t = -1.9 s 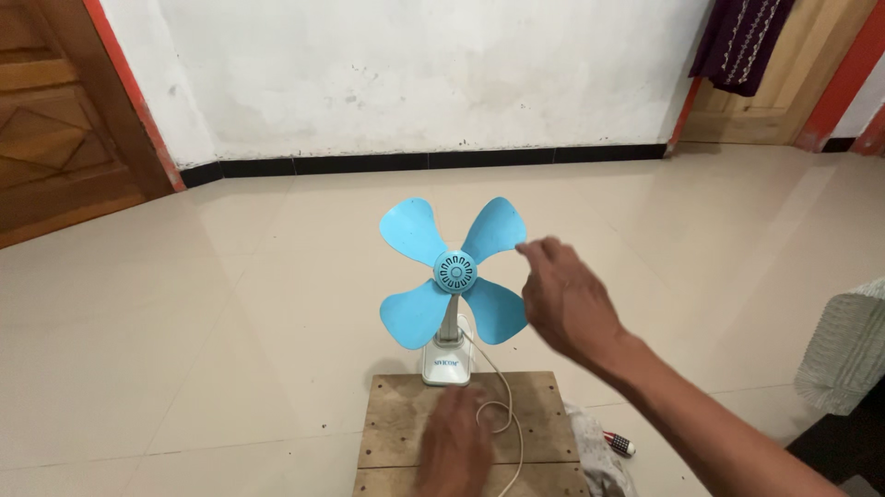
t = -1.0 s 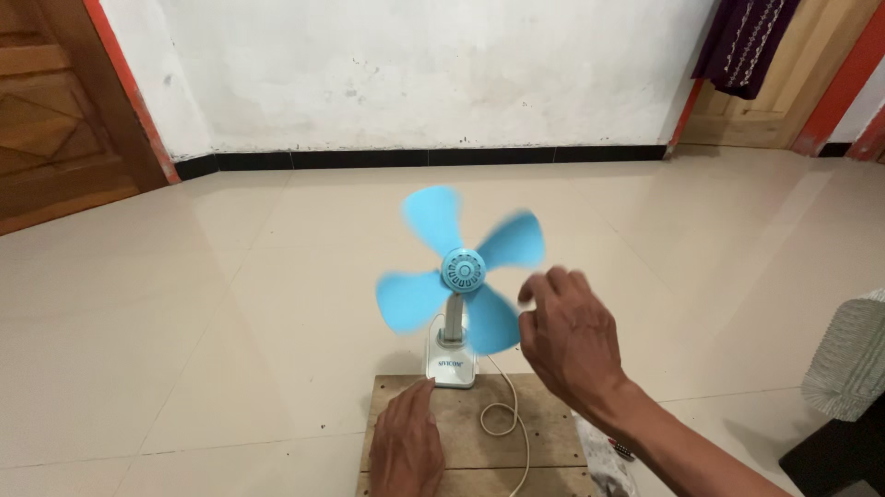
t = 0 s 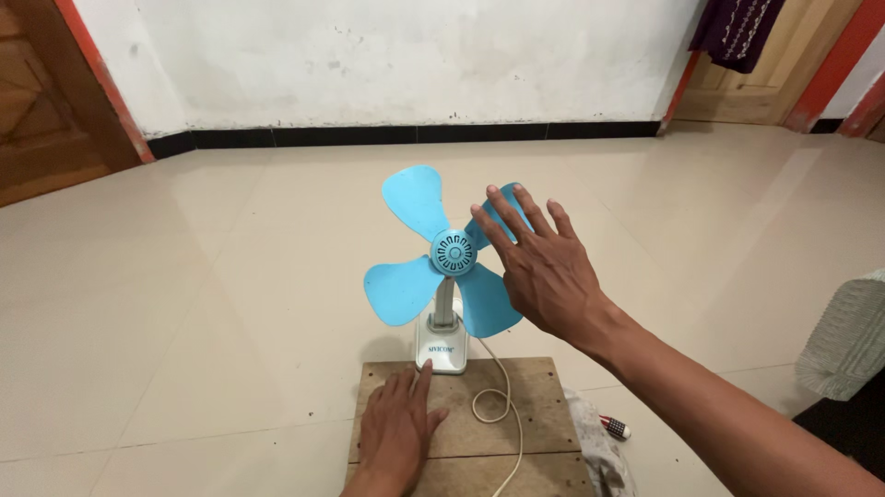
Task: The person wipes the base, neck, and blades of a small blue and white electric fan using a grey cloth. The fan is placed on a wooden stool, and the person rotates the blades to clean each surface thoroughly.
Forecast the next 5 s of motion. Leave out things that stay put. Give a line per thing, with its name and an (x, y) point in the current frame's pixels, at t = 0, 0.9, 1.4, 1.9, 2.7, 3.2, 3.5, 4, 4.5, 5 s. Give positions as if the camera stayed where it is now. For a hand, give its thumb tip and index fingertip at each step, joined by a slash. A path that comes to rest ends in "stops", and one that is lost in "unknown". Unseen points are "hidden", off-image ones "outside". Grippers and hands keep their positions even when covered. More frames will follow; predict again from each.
left hand: (444, 410)/(426, 357) (448, 416)/(425, 354) (450, 415)/(427, 358) (446, 416)/(425, 359) (400, 382)/(394, 351) (344, 285)/(334, 260) (351, 283)/(344, 258) (358, 280)/(351, 257) (361, 281)/(356, 258) (364, 280)/(359, 257)
right hand: (520, 263)/(480, 208) (524, 266)/(509, 226) (485, 282)/(497, 251) (452, 291)/(493, 265) (507, 254)/(474, 210) (477, 289)/(488, 314) (520, 264)/(506, 224) (509, 258)/(502, 253) (523, 242)/(506, 224) (521, 255)/(524, 272)

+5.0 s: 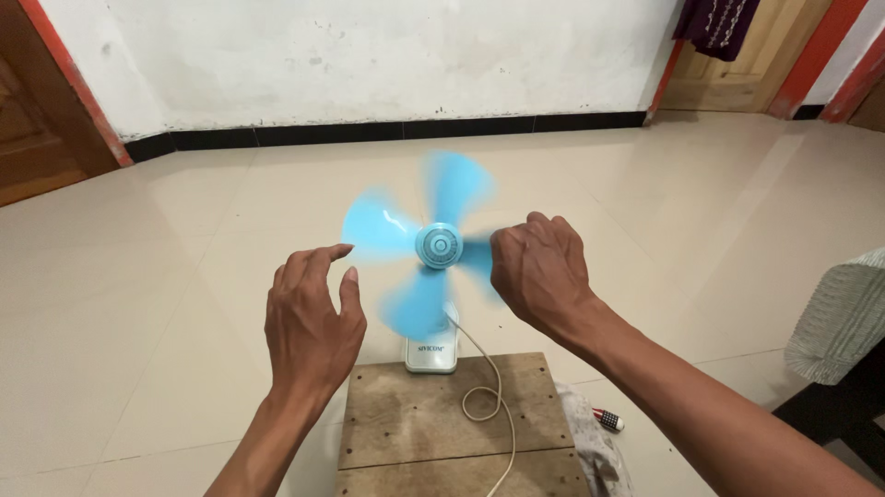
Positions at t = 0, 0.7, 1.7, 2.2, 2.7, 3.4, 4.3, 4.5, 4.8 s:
blue and white electric fan: (438, 246) (439, 246) (439, 245) (439, 234) (439, 234) (423, 242) stops
grey cloth: (592, 447) (592, 447) (592, 447) (608, 456) (594, 363) (451, 339) (534, 359) (542, 357) (480, 356)
left hand: (352, 276)/(346, 252) (351, 276)/(345, 254) (357, 282)/(354, 262) (387, 301)/(388, 292) (392, 294)/(396, 289) (399, 296)/(401, 310) (404, 301)/(408, 324) (388, 265)/(379, 262) (407, 293)/(379, 216)
right hand: (511, 246)/(515, 263) (509, 258)/(476, 197) (524, 254)/(532, 265) (583, 394)/(603, 379) (606, 310)/(612, 327) (444, 282)/(439, 263) (443, 344)/(422, 327) (469, 358)/(443, 339) (455, 286)/(443, 268)

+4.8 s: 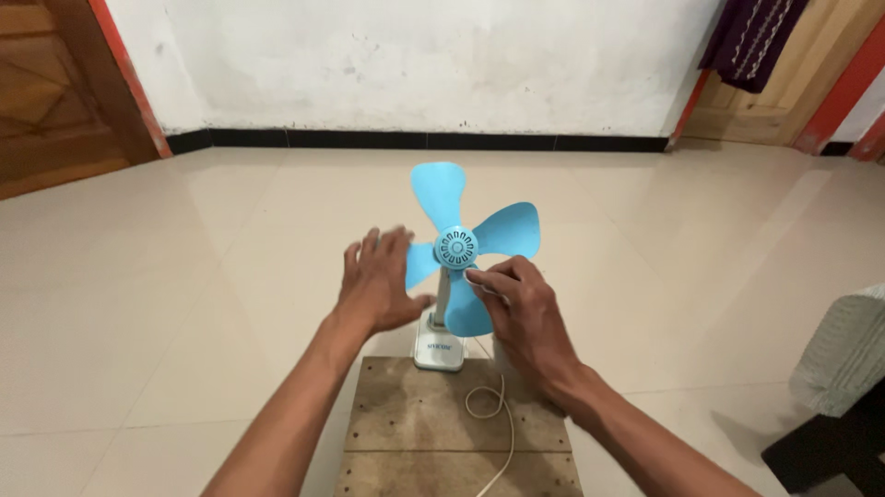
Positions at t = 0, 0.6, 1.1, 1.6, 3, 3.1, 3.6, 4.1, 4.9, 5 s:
blue and white electric fan: (456, 248) (454, 248) (456, 251) (456, 251) (450, 268) (447, 264) stops
grey cloth: (501, 356) (524, 371) (548, 353) (573, 348) (553, 374) (548, 369) (552, 373) (554, 379) (529, 431) (521, 427)
left hand: (432, 297)/(412, 224) (467, 324)/(422, 280) (396, 346)/(391, 347) (423, 374)/(383, 372) (416, 338)/(422, 327) (422, 334)/(426, 326) (424, 337)/(424, 330) (417, 331)/(421, 324) (413, 329)/(419, 323) (412, 326)/(417, 320)
right hand: (478, 293)/(469, 276) (508, 313)/(504, 299) (531, 294)/(537, 289) (565, 281)/(567, 274) (449, 303)/(450, 283) (447, 307)/(443, 287) (452, 304)/(453, 295) (455, 317)/(449, 304) (462, 358)/(444, 340) (467, 363)/(450, 344)

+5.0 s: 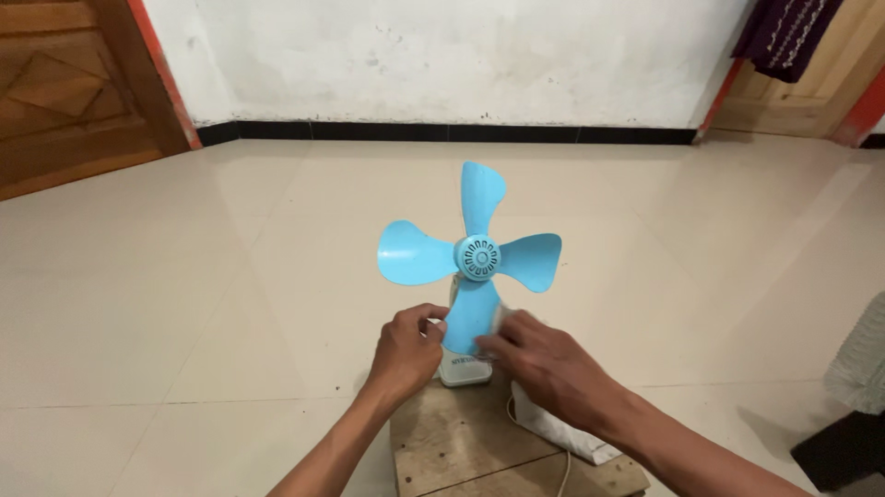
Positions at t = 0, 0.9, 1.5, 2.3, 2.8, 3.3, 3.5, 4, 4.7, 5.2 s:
blue and white electric fan: (478, 258) (479, 258) (477, 269) (484, 273) (478, 272) (479, 278) stops
grey cloth: (556, 425) (590, 329) (584, 312) (578, 347) (565, 384) (571, 389) (576, 386) (569, 379) (567, 379) (575, 347)
left hand: (442, 322)/(446, 316) (394, 255)/(387, 254) (403, 260)/(397, 266) (492, 284)/(449, 249) (500, 292)/(456, 261) (496, 256)/(455, 267) (488, 256)/(458, 269) (486, 244)/(465, 270) (488, 248)/(468, 269) (488, 246)/(467, 263)
right hand: (499, 360)/(482, 341) (605, 258)/(596, 252) (573, 205)/(573, 200) (541, 253)/(544, 243) (504, 262)/(505, 254) (505, 281)/(505, 271) (521, 265)/(520, 255) (504, 259)/(508, 250) (516, 264)/(514, 256) (550, 232)/(550, 226)

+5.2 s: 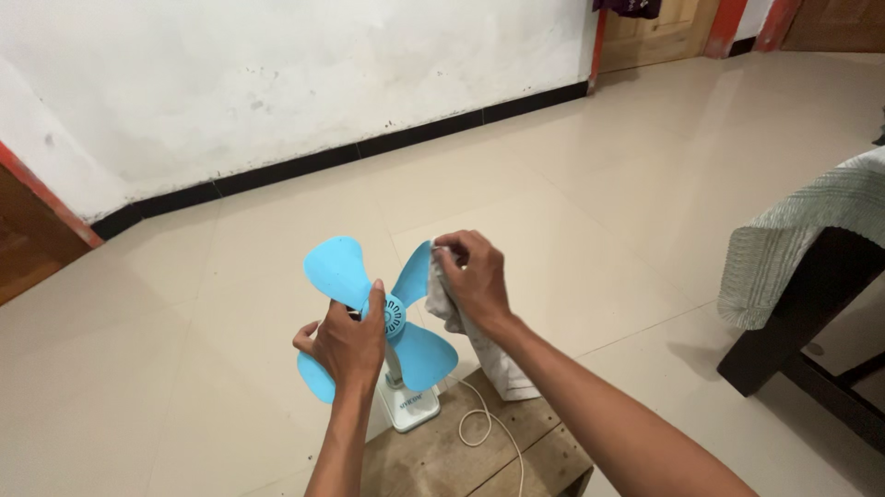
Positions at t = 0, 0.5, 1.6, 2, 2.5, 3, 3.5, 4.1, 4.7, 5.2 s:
blue and white electric fan: (386, 318) (389, 318) (383, 303) (377, 298) (375, 297) (377, 299) (379, 295) (372, 293) (371, 299) (375, 303)
grey cloth: (487, 352) (467, 332) (485, 371) (477, 345) (468, 334) (469, 362) (468, 359) (467, 348) (468, 338) (461, 350)
left hand: (381, 284)/(370, 301) (384, 285)/(372, 305) (370, 274)/(365, 293) (359, 271)/(362, 293) (356, 270)/(362, 295) (358, 273)/(360, 296) (356, 278)/(316, 296) (383, 303)/(351, 272) (385, 319)/(362, 275) (385, 325)/(364, 278)
right hand: (439, 251)/(437, 245) (435, 250)/(438, 244) (408, 265)/(406, 260) (412, 232)/(412, 227) (405, 231)/(409, 227) (392, 265)/(390, 259) (386, 263)/(385, 250) (397, 244)/(394, 234) (391, 227)/(386, 218) (388, 260)/(387, 249)

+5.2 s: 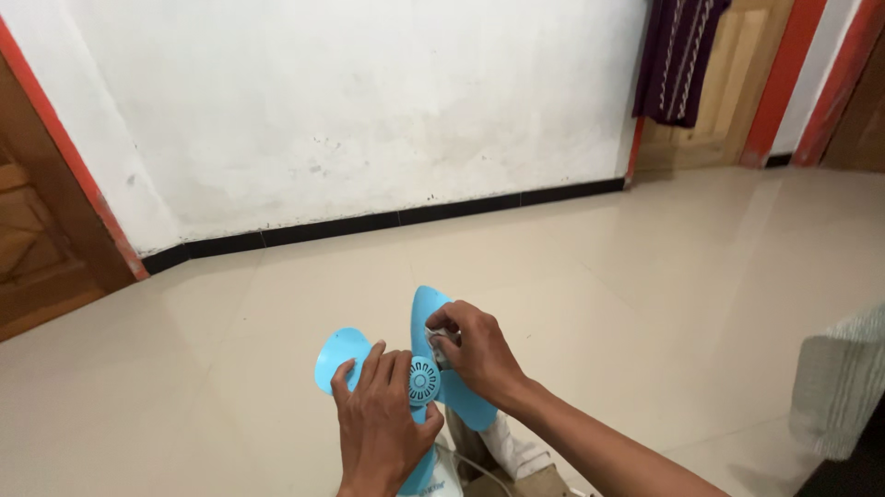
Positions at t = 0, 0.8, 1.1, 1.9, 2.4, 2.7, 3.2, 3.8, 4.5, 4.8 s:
grey cloth: (506, 445) (500, 444) (492, 451) (486, 451) (493, 447) (494, 446) (488, 447) (481, 370) (479, 434) (476, 430)
right hand: (436, 337)/(435, 325) (432, 348)/(430, 332) (434, 344)/(429, 332) (436, 353)/(423, 341) (431, 333)/(426, 314) (442, 338)/(430, 323) (424, 339)/(420, 323) (450, 280)/(447, 265) (440, 321)/(434, 313) (471, 319)/(465, 313)

